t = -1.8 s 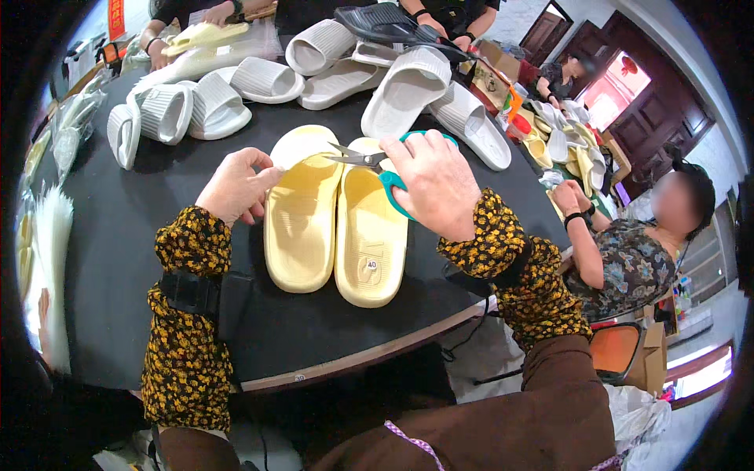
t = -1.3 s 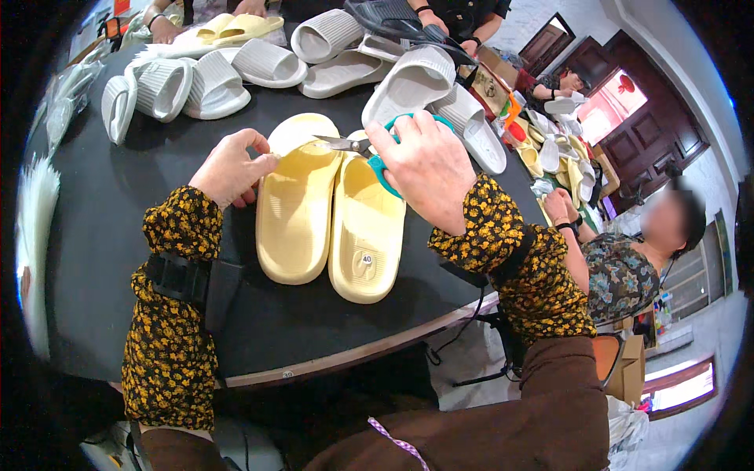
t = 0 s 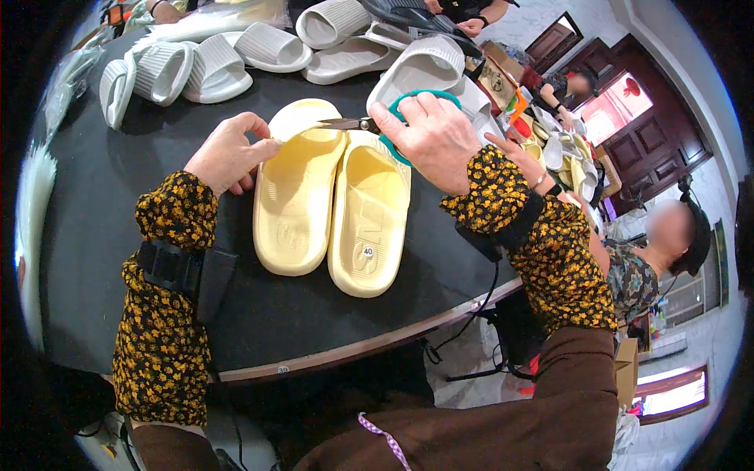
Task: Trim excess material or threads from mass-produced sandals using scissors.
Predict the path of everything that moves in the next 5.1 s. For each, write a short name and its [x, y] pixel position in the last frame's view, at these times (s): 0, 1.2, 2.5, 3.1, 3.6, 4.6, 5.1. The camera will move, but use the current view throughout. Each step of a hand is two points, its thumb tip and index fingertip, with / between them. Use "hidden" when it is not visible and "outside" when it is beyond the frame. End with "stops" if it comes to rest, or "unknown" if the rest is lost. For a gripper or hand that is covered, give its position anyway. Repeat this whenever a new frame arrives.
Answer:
teal-handled scissors: [372, 125] [370, 124] [370, 127] [370, 126] [367, 127] [358, 139] [500, 107]
yellow slide sandal: [297, 188] [295, 190] [294, 193] [291, 191] [289, 190] [296, 191] [401, 158]
yellow slide sandal with size sticker: [369, 213] [369, 213] [369, 213] [369, 213] [369, 213] [385, 213] [491, 152]
right hand: [398, 134]/[376, 106] [399, 131]/[377, 105] [399, 134]/[378, 110] [396, 137]/[380, 112] [391, 133]/[378, 110] [380, 150]/[373, 124] [506, 117]/[505, 97]

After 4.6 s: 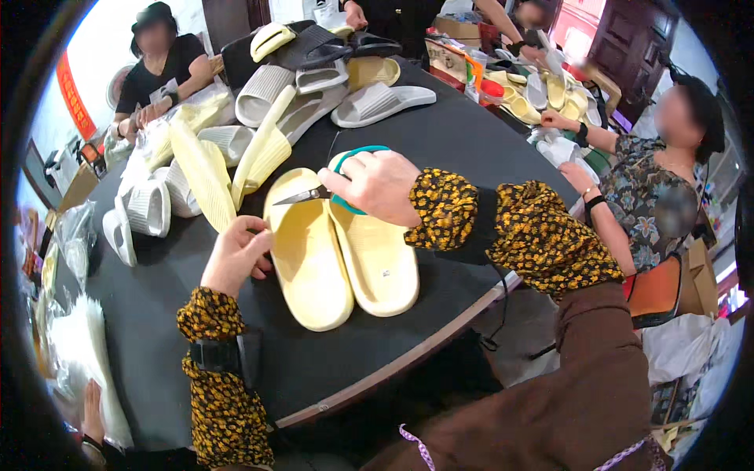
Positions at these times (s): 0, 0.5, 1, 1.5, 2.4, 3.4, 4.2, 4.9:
teal-handled scissors: [326, 192] [453, 88] [404, 106] [347, 189] [369, 184] [370, 203] [383, 191] [369, 193]
yellow slide sandal: [306, 250] [390, 178] [419, 152] stops
yellow slide sandal with size sticker: [377, 245] [465, 136] [484, 145] stops
yellow slide sandal with size sticker: [203, 173] [203, 173] [203, 173] [181, 168] [192, 174] [214, 189] [253, 181] [268, 189]
yellow slide sandal: [264, 147] [264, 147] [264, 147] [242, 141] [243, 150] [267, 157] [293, 217] [297, 234]
left hand: [269, 231]/[265, 227] [271, 233]/[271, 229] [248, 220]/[233, 204] [206, 222]/[171, 212] [153, 225]/[166, 215] [212, 219]/[215, 220] [198, 215]/[219, 209] [203, 220]/[203, 216]
right hand: [349, 192]/[332, 173] [464, 95]/[452, 76] [401, 122]/[393, 95] [343, 213]/[332, 195] [362, 200]/[353, 188] [361, 219]/[354, 199] [366, 206]/[367, 173] [358, 213]/[357, 180]

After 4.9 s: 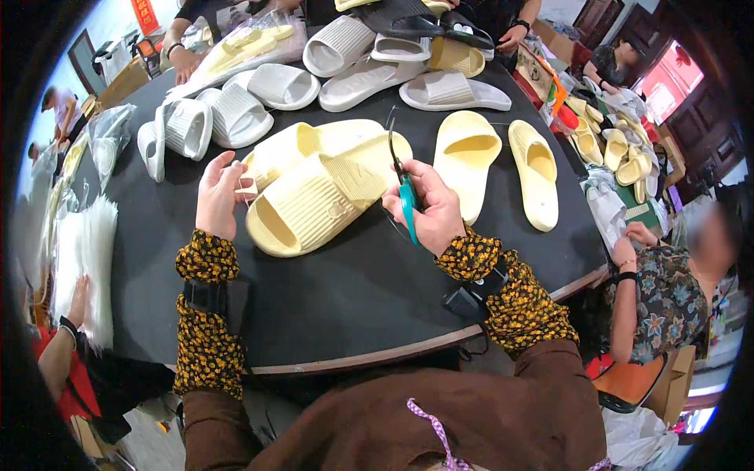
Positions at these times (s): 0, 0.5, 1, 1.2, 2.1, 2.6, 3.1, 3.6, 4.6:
teal-handled scissors: [404, 186] [402, 189] hidden hidden [417, 198] [417, 202] [413, 199] [414, 200] [421, 197]
left hand: [236, 161]/[238, 154] [227, 155]/[237, 127] [211, 124]/[303, 48] [182, 109]/[273, 90] [304, 468]/[332, 465] [312, 432]/[337, 450] [344, 437]/[359, 454] [358, 419]/[370, 445] [381, 442]/[403, 464]
right hand: [387, 202]/[397, 169] [383, 204]/[394, 170] [394, 197]/[403, 166] [402, 202]/[412, 168] [398, 211]/[405, 176] [398, 217]/[404, 181] [396, 214]/[403, 179] [396, 214]/[403, 179] [403, 212]/[410, 178]

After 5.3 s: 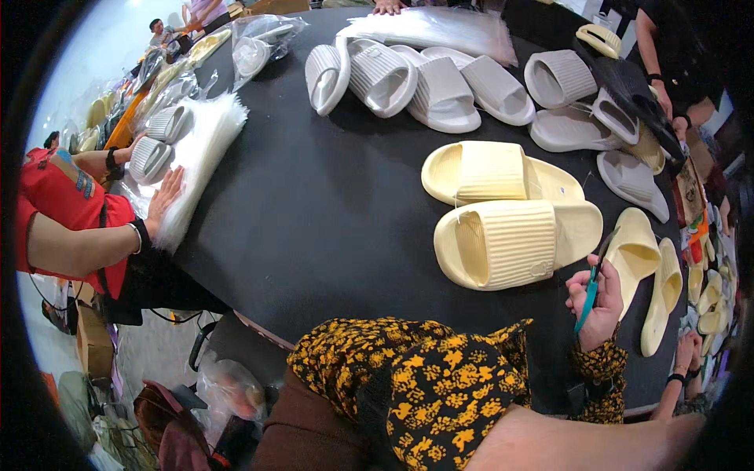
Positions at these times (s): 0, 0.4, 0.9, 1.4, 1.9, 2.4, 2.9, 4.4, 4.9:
teal-handled scissors: [593, 283] [590, 280] [584, 271] [588, 262] [582, 262] [579, 269] [572, 273] [548, 281] [549, 283]
yellow slide sandal with size sticker: [497, 174] [497, 174] [497, 174] [497, 174] [497, 174] [502, 172] [492, 171] [494, 144] [497, 145]
yellow slide sandal: [516, 243] [516, 243] [516, 243] [516, 243] [516, 243] [516, 243] [522, 258] [534, 238] [536, 242]
right hand: [572, 286]/[591, 254] [571, 283]/[588, 253] [562, 281]/[581, 250] [573, 274]/[580, 245] [566, 272]/[577, 244] [563, 281]/[574, 251] [556, 284]/[571, 254] [538, 300]/[552, 273] [538, 301]/[553, 276]

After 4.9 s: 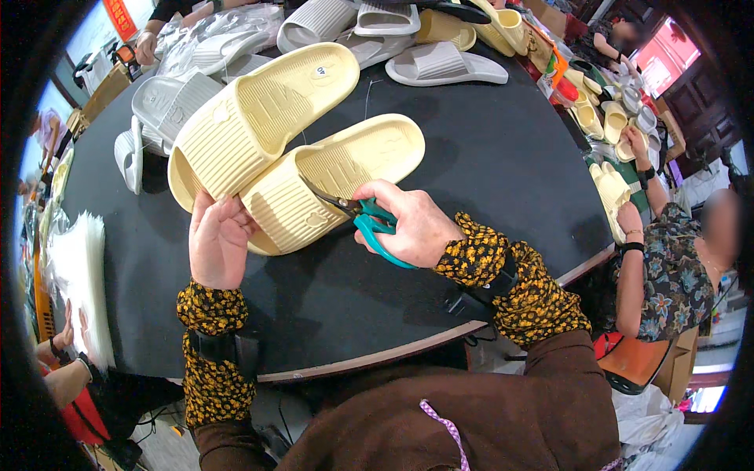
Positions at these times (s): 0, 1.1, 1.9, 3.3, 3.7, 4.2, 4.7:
teal-handled scissors: [359, 211] [354, 191] [351, 171] [374, 163] [385, 162] [442, 149] [427, 154]
yellow slide sandal with size sticker: [259, 122] [285, 110] [291, 101] [276, 107] [282, 116] [415, 29] [456, 68]
yellow slide sandal: [324, 183] [346, 184] [348, 174] [337, 184] [345, 193] [424, 128] [470, 123]
left hand: [225, 198]/[226, 168] [245, 202]/[238, 164] [249, 205]/[236, 156] [228, 193]/[231, 162] [239, 187]/[246, 155] [377, 67]/[384, 58] [289, 79]/[282, 61]
right hand: [358, 234]/[361, 201] [353, 217]/[359, 178] [343, 204]/[356, 154] [364, 194]/[374, 150] [371, 182]/[387, 144] [412, 166]/[435, 125] [402, 168]/[423, 127]

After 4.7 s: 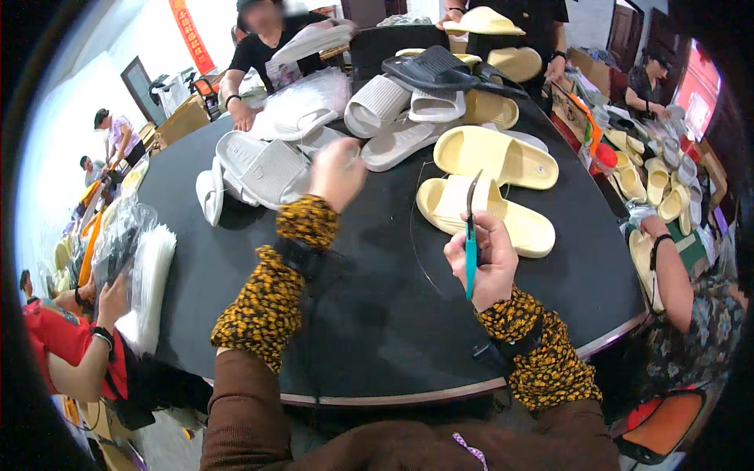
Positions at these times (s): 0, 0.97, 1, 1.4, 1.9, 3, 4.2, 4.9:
teal-handled scissors: [470, 238] [462, 237] [462, 238] [458, 242] [447, 243] [424, 252] stops
light gray slide sandal: [266, 168] [351, 251] [350, 254] [356, 261] [363, 268] [366, 259] stops
light gray slide sandal: [297, 121] [388, 205] [387, 208] [387, 208] [399, 215] [326, 202] stops
left hand: [364, 160]/[358, 142] [408, 273]/[415, 260] [397, 263]/[404, 251] [343, 224]/[344, 214] [376, 235]/[376, 222] [327, 249]/[318, 215] [326, 253]/[314, 220] [328, 252]/[316, 222]
right hand: [450, 248]/[468, 215] [440, 249]/[456, 218] [440, 249]/[456, 219] [438, 251]/[454, 223] [433, 260]/[445, 228] [415, 275]/[423, 242] [418, 272]/[426, 242] [419, 270]/[427, 239]

